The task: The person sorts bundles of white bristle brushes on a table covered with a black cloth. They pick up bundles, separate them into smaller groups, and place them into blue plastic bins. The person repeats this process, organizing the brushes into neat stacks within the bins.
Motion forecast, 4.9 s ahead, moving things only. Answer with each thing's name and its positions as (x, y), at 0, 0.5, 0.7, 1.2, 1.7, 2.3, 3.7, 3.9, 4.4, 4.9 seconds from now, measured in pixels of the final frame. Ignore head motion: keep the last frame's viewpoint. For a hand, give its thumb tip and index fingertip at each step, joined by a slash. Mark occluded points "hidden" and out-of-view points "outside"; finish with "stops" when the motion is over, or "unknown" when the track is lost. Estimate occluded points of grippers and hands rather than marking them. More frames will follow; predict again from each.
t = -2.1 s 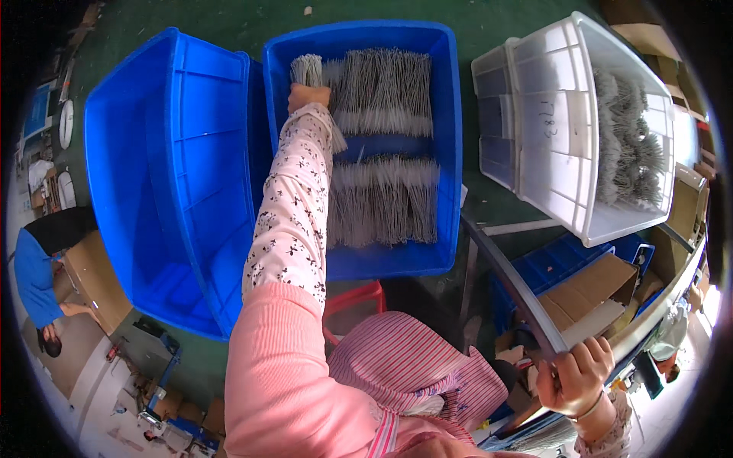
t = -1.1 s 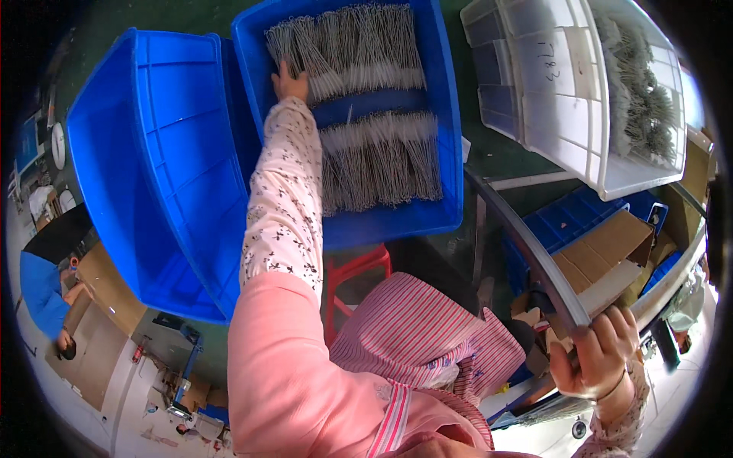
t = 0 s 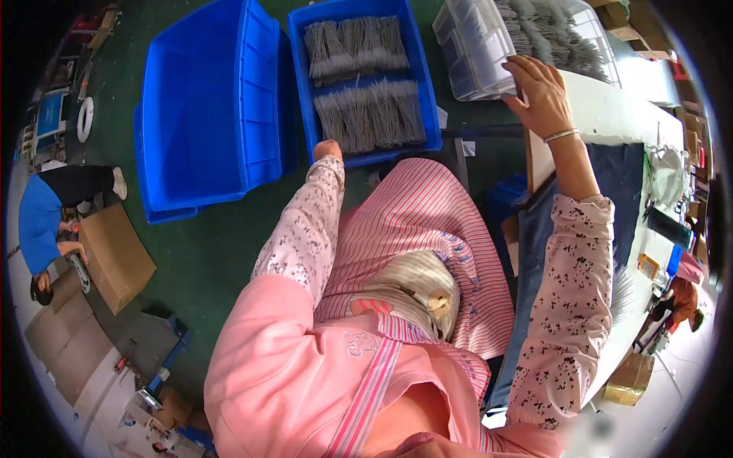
bundle of white bristle brushes: hidden hidden hidden hidden hidden hidden (613, 280) (613, 287) (613, 279) (620, 293)
left hand: (331, 140)/(333, 143) (346, 140)/(336, 142) (344, 140)/(338, 144) (358, 162)/(349, 165) (365, 138)/(357, 145) (596, 165)/(592, 159) (600, 299)/(608, 273) (602, 303)/(610, 271) (604, 296)/(611, 284) (609, 311)/(618, 295)
right hand: (510, 91)/(507, 67) (519, 96)/(509, 81) (518, 96)/(514, 86) (521, 96)/(516, 86) (516, 92)/(508, 73) (588, 302)/(587, 304) (593, 321)/(590, 317) (596, 311)/(597, 310) (602, 324)/(607, 316) (606, 320)/(609, 311)

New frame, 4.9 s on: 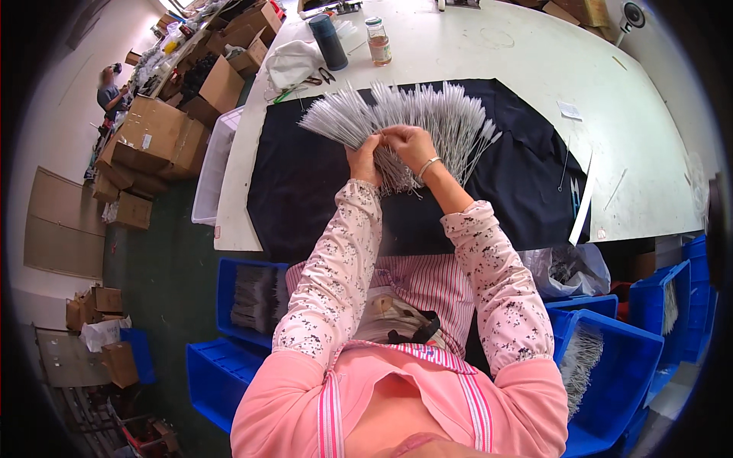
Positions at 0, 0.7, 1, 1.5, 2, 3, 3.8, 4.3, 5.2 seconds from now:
bundle of white bristle brushes: (353, 133) (332, 139) (278, 157) (291, 219) (292, 207) (304, 199) (306, 197) (279, 204) (317, 224)
left hand: (377, 136)/(365, 126) (363, 137)/(346, 133) (314, 148)/(304, 150) (299, 212)/(303, 204) (307, 212)/(304, 208) (327, 168)/(311, 144) (320, 172)/(307, 142) (313, 220)/(307, 217) (357, 287)/(355, 264)
right hand: (389, 134)/(384, 131) (390, 130)/(376, 144) (366, 148)/(368, 139) (330, 208)/(330, 211) (331, 262)/(330, 251) (247, 171)/(247, 156) (263, 175)/(265, 167) (322, 179)/(322, 183) (307, 267)/(303, 245)

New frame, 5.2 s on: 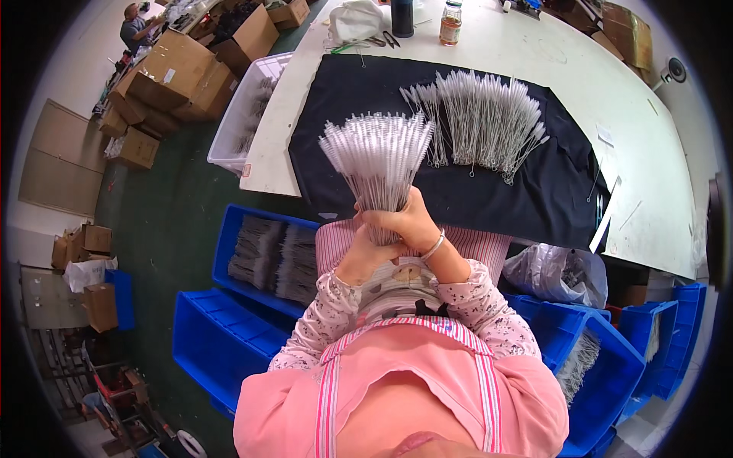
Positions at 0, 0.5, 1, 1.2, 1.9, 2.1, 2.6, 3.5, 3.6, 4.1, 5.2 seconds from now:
bundle of white bristle brushes: (380, 175) (372, 174) (361, 171) (358, 170) (371, 171) (373, 174) (383, 175) (397, 161) (394, 161) (367, 162) (381, 172)
left hand: (405, 248)/(405, 224) (398, 247)/(394, 221) (387, 234)/(383, 220) (384, 234)/(382, 220) (396, 231)/(375, 209) (397, 232)/(374, 211) (399, 235)/(380, 216) (407, 221)/(389, 195) (395, 203)/(388, 186) (395, 225)/(393, 208) (390, 221)/(388, 207)
right hand: (369, 216)/(365, 193) (398, 178)/(395, 172) (401, 170)/(386, 172) (394, 173)/(394, 174) (388, 184)/(383, 174) (390, 184)/(389, 175) (402, 183)/(387, 171) (371, 176)/(381, 164) (369, 176)/(390, 154) (397, 164)/(394, 169) (388, 176)/(386, 171)

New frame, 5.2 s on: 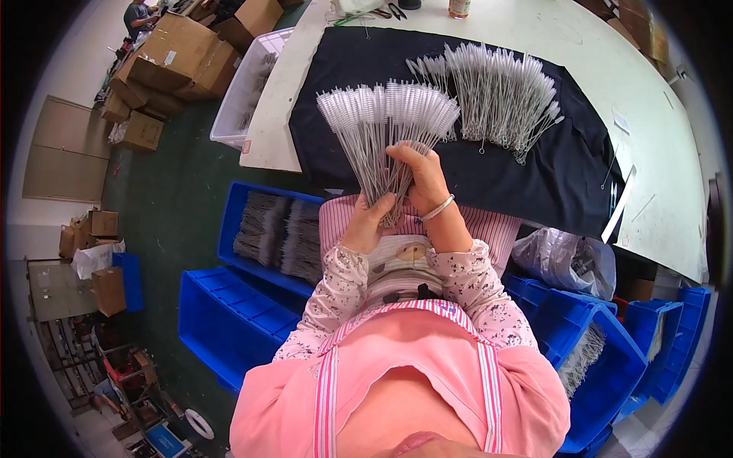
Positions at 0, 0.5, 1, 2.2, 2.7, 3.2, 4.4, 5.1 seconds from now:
bundle of white bristle brushes: (384, 147) (385, 147) (388, 147) (389, 148) (393, 151) (396, 190) (340, 80) (349, 77)
left hand: (393, 197)/(392, 183) (387, 195)/(392, 180) (387, 196)/(390, 182) (382, 198)/(387, 176) (391, 201)/(396, 183) (395, 241)/(406, 245) (351, 108)/(307, 104) (491, 130)/(488, 84)
right hand: (392, 150)/(389, 145) (395, 145)/(391, 141) (403, 143)/(395, 136) (411, 145)/(398, 141) (415, 145)/(400, 144) (404, 178)/(371, 170) (533, 117)/(532, 126) (508, 107)/(511, 110)

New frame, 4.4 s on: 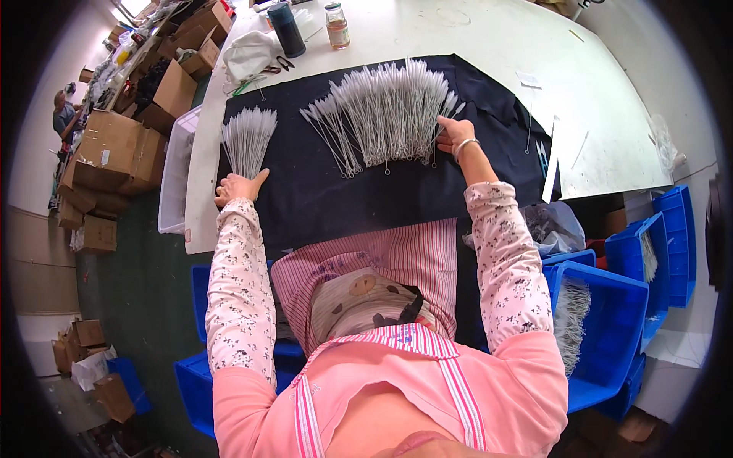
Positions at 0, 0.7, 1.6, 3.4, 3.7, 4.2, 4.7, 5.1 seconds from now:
bundle of white bristle brushes: hidden hidden (435, 112) (322, 178) (304, 157) (306, 175) (300, 185) (284, 175)
left hand: (267, 171)/(229, 178) (396, 147)/(380, 105) (412, 140)/(413, 125) (369, 188)/(370, 174) (326, 136)/(307, 131) (324, 134)/(296, 105) (311, 147)/(297, 128) (319, 174)/(306, 164)
right hand: (437, 116)/(440, 124) (410, 116)/(416, 117) (420, 114)/(427, 116) (348, 166)/(340, 187) (304, 87)/(305, 102) (246, 135)/(245, 135) (255, 155)/(236, 142) (340, 88)/(330, 116)

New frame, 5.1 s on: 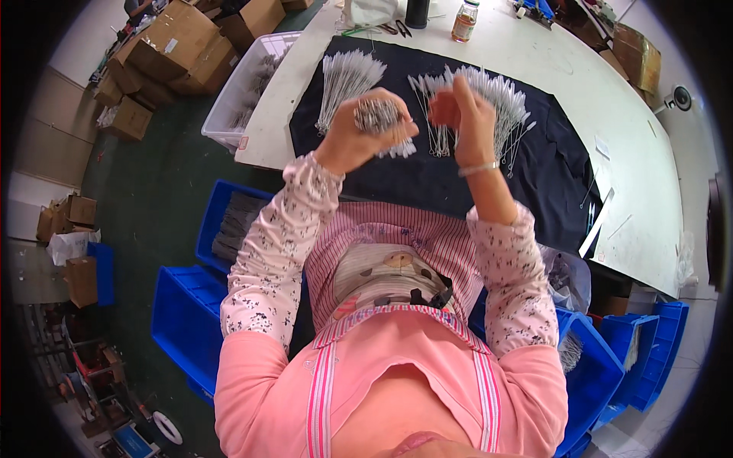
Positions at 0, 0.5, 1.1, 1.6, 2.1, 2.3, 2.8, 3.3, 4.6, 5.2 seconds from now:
bundle of white bristle brushes: (384, 124) (401, 161) (390, 159) (374, 154) (374, 154) (378, 154) (380, 157) (391, 159) (414, 164) (394, 163)
left hand: (413, 136)/(406, 124) (413, 249)/(425, 252) (409, 230)/(406, 216) (403, 221)/(396, 199) (403, 217)/(387, 197) (401, 215)/(388, 197) (401, 216)/(390, 196) (408, 219)/(395, 193) (415, 220)/(406, 203) (410, 219)/(402, 208)
right hand: (455, 78)/(434, 96) (395, 187)/(387, 177) (387, 177)/(382, 157) (416, 154)/(409, 155) (388, 167)/(392, 156) (398, 164)/(399, 157) (401, 163)/(396, 156) (411, 165)/(403, 160) (430, 166)/(422, 158) (423, 170)/(419, 160)

